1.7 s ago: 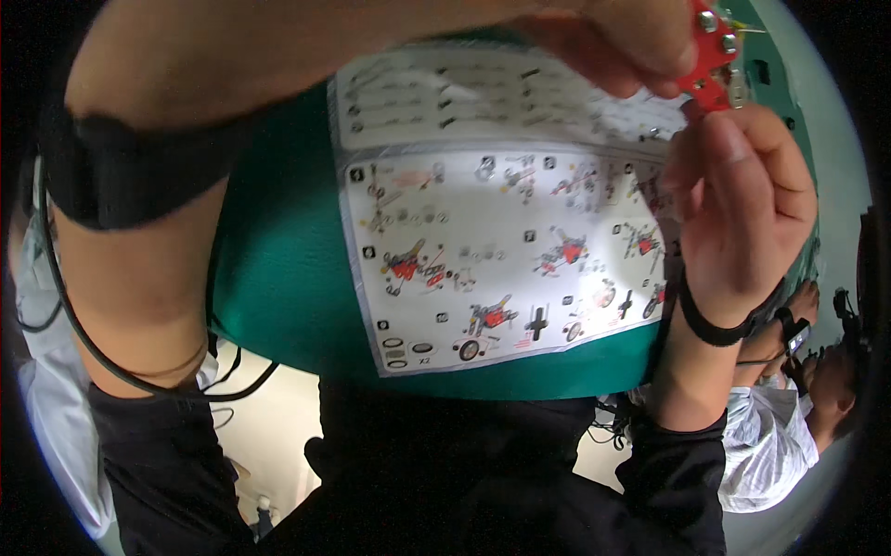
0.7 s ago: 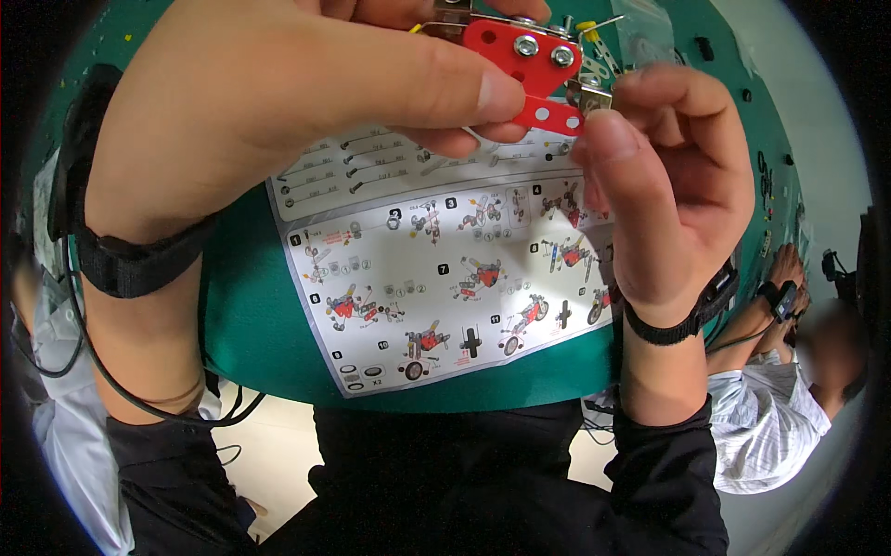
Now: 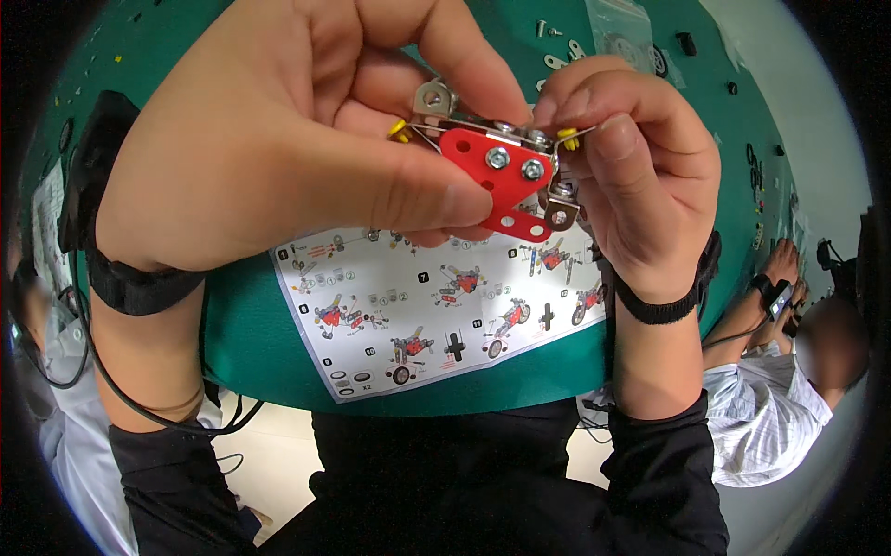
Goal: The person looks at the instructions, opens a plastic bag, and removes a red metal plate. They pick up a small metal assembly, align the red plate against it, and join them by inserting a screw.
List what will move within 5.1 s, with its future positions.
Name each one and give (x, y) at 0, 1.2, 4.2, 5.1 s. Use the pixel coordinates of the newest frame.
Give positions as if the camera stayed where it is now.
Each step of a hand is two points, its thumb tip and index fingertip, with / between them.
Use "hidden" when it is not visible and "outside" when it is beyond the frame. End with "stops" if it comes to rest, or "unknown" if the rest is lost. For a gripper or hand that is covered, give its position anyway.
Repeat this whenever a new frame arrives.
red plate and metal assembly: (498, 164) (498, 135) hidden hidden
narrow red perforated strip: (515, 222) (519, 197) hidden hidden
left hand: (445, 211)/(462, 109) (458, 182)/(462, 95) outside unknown
right hand: (613, 136)/(564, 110) (675, 107)/(584, 53) (565, 119)/(555, 98) (420, 62)/(400, 36)

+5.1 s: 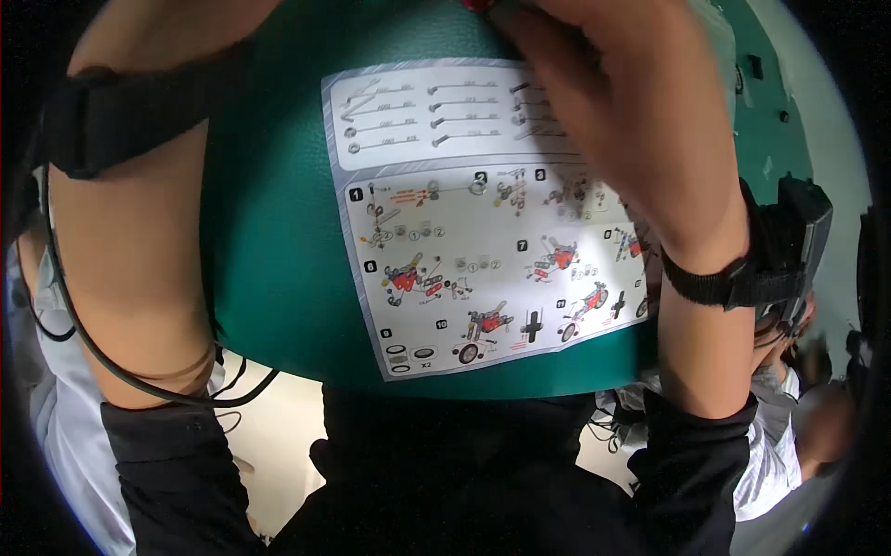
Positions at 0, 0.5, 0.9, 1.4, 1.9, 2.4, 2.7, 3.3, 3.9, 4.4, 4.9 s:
red plate and metal assembly: hidden hidden hidden hidden outside outside outside (625, 2) (622, 5) (617, 8) (641, 21)
narrow red perforated strip: hidden (457, 12) (518, 3) (591, 3) (608, 23) (621, 40) (634, 39) (628, 44) hidden hidden (656, 68)
small silver screw: hidden hidden hidden hidden hidden hidden (642, 52) (641, 51) (619, 56) (608, 51) (610, 55)
right hand: (535, 22)/outside (526, 10)/outside (668, 86)/(665, 39) (684, 104)/(671, 56) (662, 108)/(664, 68) (644, 100)/(653, 62) (647, 80)/(663, 39) (657, 73)/(660, 37) (632, 77)/(641, 43) (616, 81)/(628, 38) (632, 77)/(718, 15)

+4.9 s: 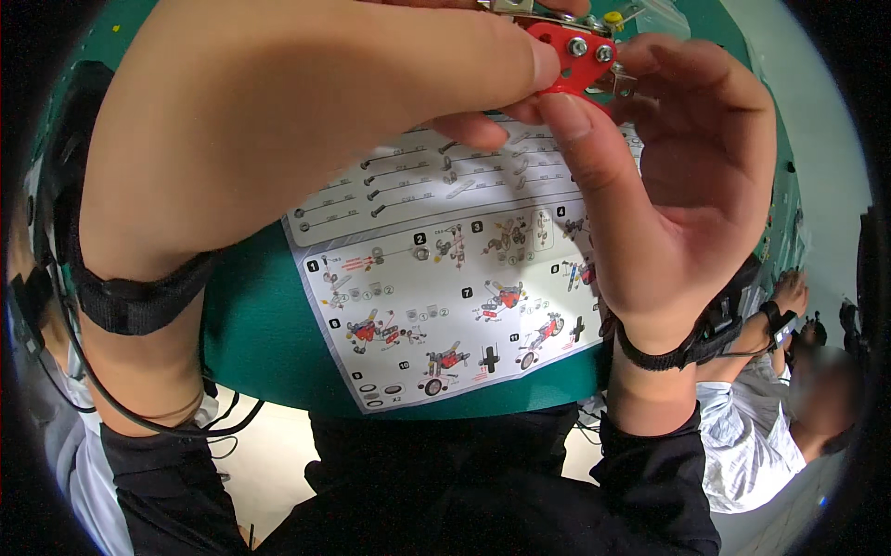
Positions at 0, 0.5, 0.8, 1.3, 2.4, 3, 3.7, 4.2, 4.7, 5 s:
red plate and metal assembly: (574, 53) (573, 61) (567, 60) (585, 68) (531, 61) (526, 55) (557, 116) (549, 119) (550, 130) (539, 131)
narrow red perforated strip: (590, 101) (563, 95) (580, 101) (589, 104) (558, 82) (555, 68) (576, 87) (580, 89) (587, 109) (576, 113)
small silver screw: (544, 92) (548, 95) (551, 96) (564, 107) hidden hidden (587, 98) (592, 92) (602, 101) (592, 102)
left hand: (560, 77)/(542, 29) (570, 68)/(557, 25) (556, 58)/(543, 15) (568, 86)/(567, 55) (555, 95)/(570, 68) (579, 82)/(585, 59) (592, 74)/(559, 81) (604, 23)/(571, 80) outside/(457, 47) outside/(388, 39)
right hand: (568, 111)/(662, 29) (578, 130)/(647, 24) (571, 127)/(613, 45) (592, 133)/(648, 69) (602, 131)/(592, 89) (595, 121)/(609, 78) (606, 115)/(601, 80) (612, 123)/(609, 78) (618, 134)/(613, 83) (611, 136)/(601, 86)

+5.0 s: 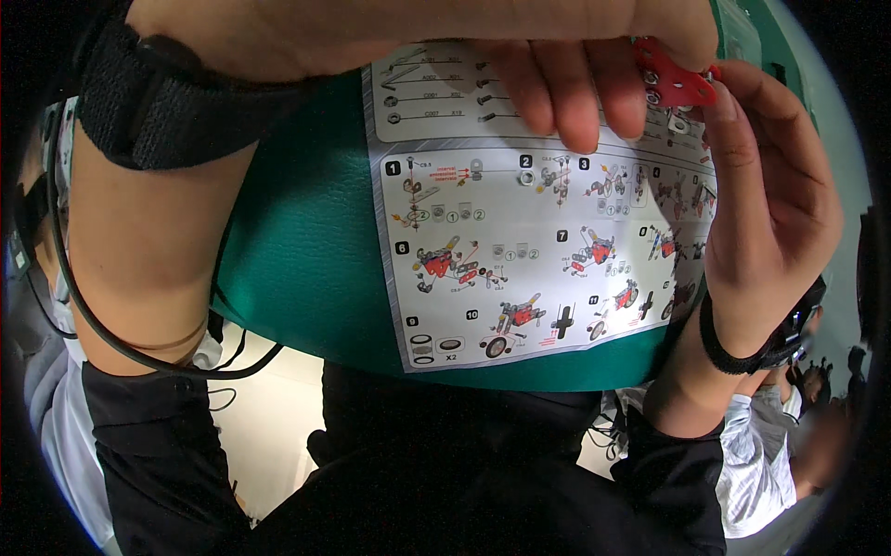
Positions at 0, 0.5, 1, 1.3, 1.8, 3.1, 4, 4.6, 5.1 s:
red plate and metal assembly: (675, 81) (655, 66) (676, 68) (676, 63) (681, 66) (680, 71) (677, 70) (683, 73) (778, 72)
narrow red perforated strip: (713, 74) (691, 53) (695, 48) (694, 44) (699, 46) (698, 53) (695, 51) (701, 54) (794, 68)
small silver screw: (707, 76) (694, 61) hidden hidden hidden hidden hidden hidden hidden
left hand: outside (752, 20)/(696, 0) outside outside outside outside outside outside outside
right hand: (723, 112)/(714, 65) (712, 93)/(704, 49) (726, 104)/(718, 63) (723, 104)/(714, 66) (733, 106)/(724, 68) (728, 112)/(717, 73) (727, 112)/(715, 71) (729, 115)/(719, 76) (814, 123)/(803, 87)

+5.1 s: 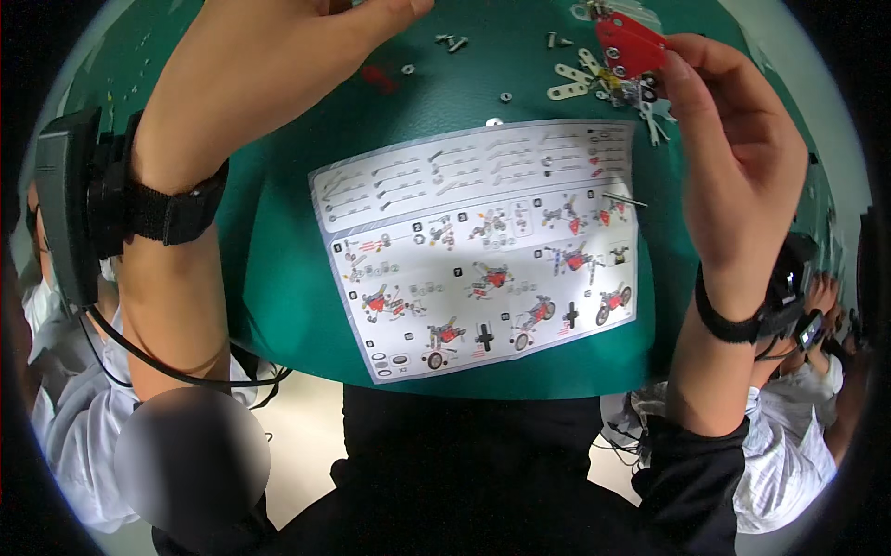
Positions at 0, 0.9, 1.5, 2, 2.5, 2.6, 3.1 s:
red plate and metal assembly: (626, 47) (738, 72) (741, 68) (749, 77) (730, 69) (695, 69) (559, 36)
narrow red perforated strip: (642, 31) (749, 67) (753, 64) (761, 75) (744, 65) (709, 60) (573, 13)
clear plastic parts bag: (643, 17) (642, 54) outside outside outside outside hidden
small silver nut: hidden hidden hidden hidden (633, 5) outside hidden
left hand: (421, 0)/(399, 13) (633, 88)/(642, 70) outside (658, 80)/(650, 67) outside outside outside/(360, 2)
right hand: (677, 73)/(665, 43) (759, 98)/(758, 87) (761, 93)/(761, 82) (769, 103)/(769, 93) (752, 100)/(752, 84) (723, 99)/(721, 76) (611, 59)/(606, 29)

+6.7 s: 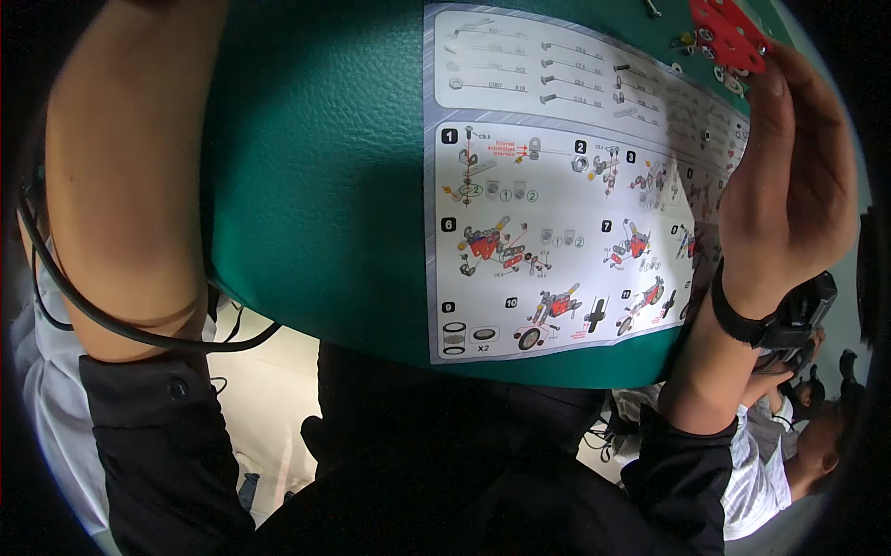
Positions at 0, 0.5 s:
red plate and metal assembly: (727, 33) (708, 26)
narrow red perforated strip: (745, 24) (723, 21)
right hand: (775, 90)/(779, 52) (762, 75)/(764, 47)

